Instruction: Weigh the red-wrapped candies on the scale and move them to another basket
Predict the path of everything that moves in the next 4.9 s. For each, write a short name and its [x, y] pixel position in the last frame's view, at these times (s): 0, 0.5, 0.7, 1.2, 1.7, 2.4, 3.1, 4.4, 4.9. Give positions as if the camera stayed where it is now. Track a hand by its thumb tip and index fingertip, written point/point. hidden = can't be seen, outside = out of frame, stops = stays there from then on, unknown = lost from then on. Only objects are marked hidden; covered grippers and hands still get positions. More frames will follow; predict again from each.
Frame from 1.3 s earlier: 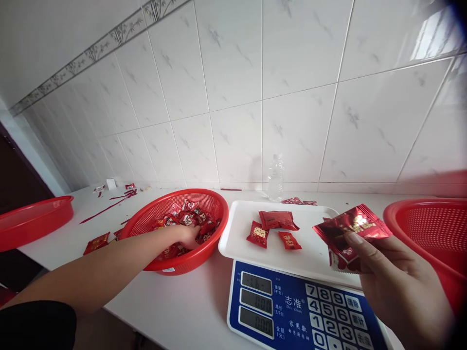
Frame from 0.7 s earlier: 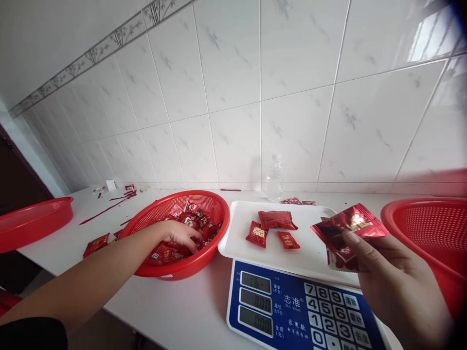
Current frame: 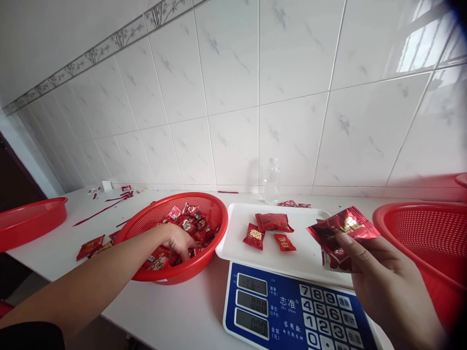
shiny red and gold candy packet: [343, 229] [344, 229] [344, 229] [343, 228] [347, 226] [344, 229] [283, 254] [223, 219] [222, 220]
white and red candy packet: [335, 260] [335, 260] [335, 260] [334, 259] [336, 258] [335, 259] hidden [233, 231] [232, 229]
large plain red candy packet: [274, 223] [274, 223] [274, 223] [274, 223] [274, 223] [274, 223] [274, 223] [274, 223] [290, 206]
red candy with round white logo: hidden hidden hidden [218, 216] [264, 246] stops
left hand: [185, 274]/[191, 269] [180, 271]/[186, 278] [178, 270]/[185, 271] [226, 210]/[225, 199] [257, 202]/[259, 200] unknown

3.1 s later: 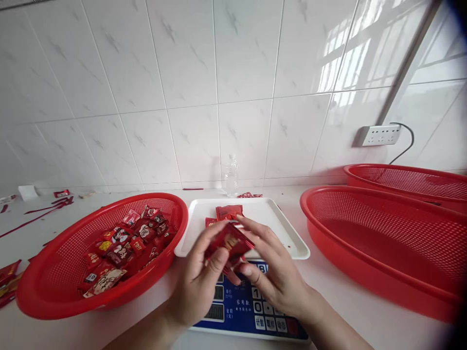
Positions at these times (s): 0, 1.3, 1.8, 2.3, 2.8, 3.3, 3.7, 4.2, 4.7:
shiny red and gold candy packet: [230, 242] [179, 218] [177, 219] [176, 222] [176, 220] [180, 221] [198, 224] [210, 225] [226, 217]
large plain red candy packet: [229, 212] [229, 212] [243, 198] hidden hidden hidden hidden hidden hidden
left hand: [220, 243]/[222, 220] [168, 218]/[179, 208] [164, 217]/[176, 207] [163, 220]/[177, 208] [164, 219]/[178, 209] [169, 220]/[182, 209] [193, 235]/[182, 206] [194, 234]/[182, 207] [189, 227]/[185, 216]
right hand: [248, 260]/[238, 230] [266, 214]/[262, 206] [242, 201]/[241, 199] [282, 218]/[285, 209] [202, 239]/[203, 229] [258, 194]/[274, 203] unknown

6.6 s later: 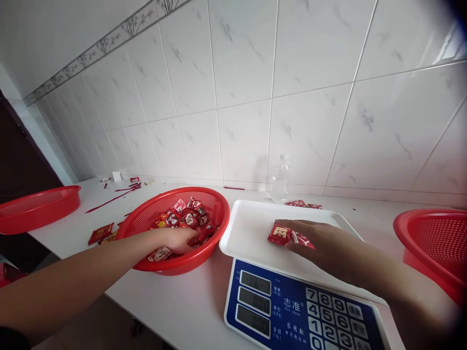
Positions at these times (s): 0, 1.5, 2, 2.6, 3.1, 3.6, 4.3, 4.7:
small orange-red candy: hidden hidden hidden hidden hidden [199, 227] [270, 248] [270, 248]
red candy with white pattern: hidden hidden hidden hidden hidden [177, 232] [245, 225] [257, 231]
dark red candy packet: hidden hidden hidden hidden hidden [210, 208] [292, 210] [296, 250]
right hand: [283, 240]/[272, 230] [284, 241]/[273, 228] [286, 240]/[273, 228] [283, 240]/[272, 227] [285, 241]/[273, 230] [286, 234]/[273, 220] [312, 206]/[308, 213] [313, 225]/[302, 227]

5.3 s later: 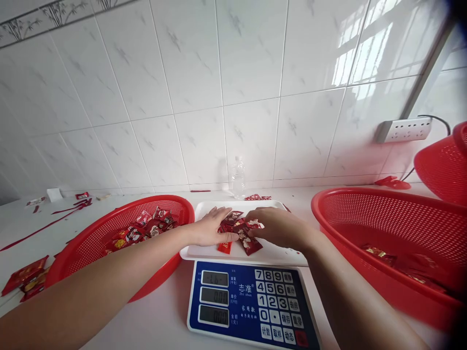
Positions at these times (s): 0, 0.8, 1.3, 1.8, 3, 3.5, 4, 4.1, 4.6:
left hand: [243, 238]/[232, 209] [139, 270]/[145, 241] [149, 236]/[151, 235] unknown
right hand: [254, 230]/[247, 229] [250, 223]/[244, 215] stops

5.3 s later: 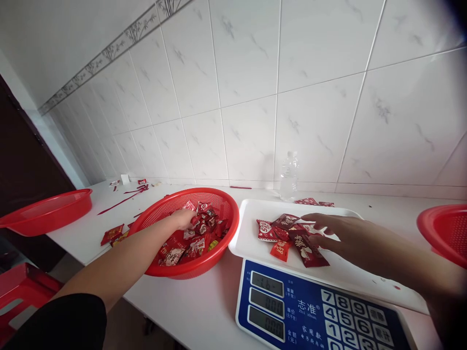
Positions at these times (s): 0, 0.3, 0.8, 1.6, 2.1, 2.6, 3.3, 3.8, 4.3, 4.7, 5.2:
left hand: [199, 217]/[199, 215] [200, 210]/[198, 214] [205, 219]/[201, 213] [204, 215]/[198, 221] [194, 234]/[196, 228] [215, 235]/[216, 222] [192, 238]/[193, 230] [202, 233]/[211, 218] [204, 229]/[203, 226] [202, 223]/[211, 217] [205, 230]/[204, 225]

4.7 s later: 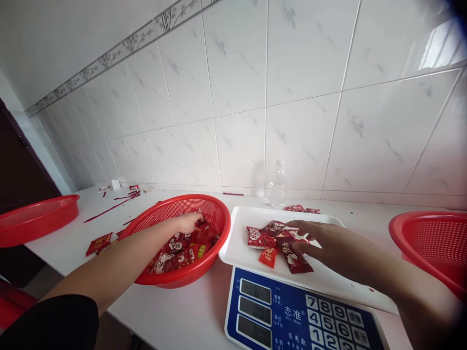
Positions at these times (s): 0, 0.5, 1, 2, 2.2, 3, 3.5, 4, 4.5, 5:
red and yellow snack packet: [201, 251] [201, 251] [201, 251] [201, 251] [202, 242] [204, 210] [264, 230] [252, 232] [242, 236] [249, 242]
left hand: [193, 230]/[203, 224] [197, 238]/[196, 233] [202, 228]/[199, 227] unknown
right hand: [295, 238]/[285, 229] [296, 238]/[285, 227] [296, 239]/[284, 228] [292, 240]/[280, 232] [293, 239]/[281, 231] [293, 237]/[280, 228] [265, 241]/[273, 247] [258, 231]/[251, 237] [267, 244]/[238, 229] [254, 229]/[267, 247]

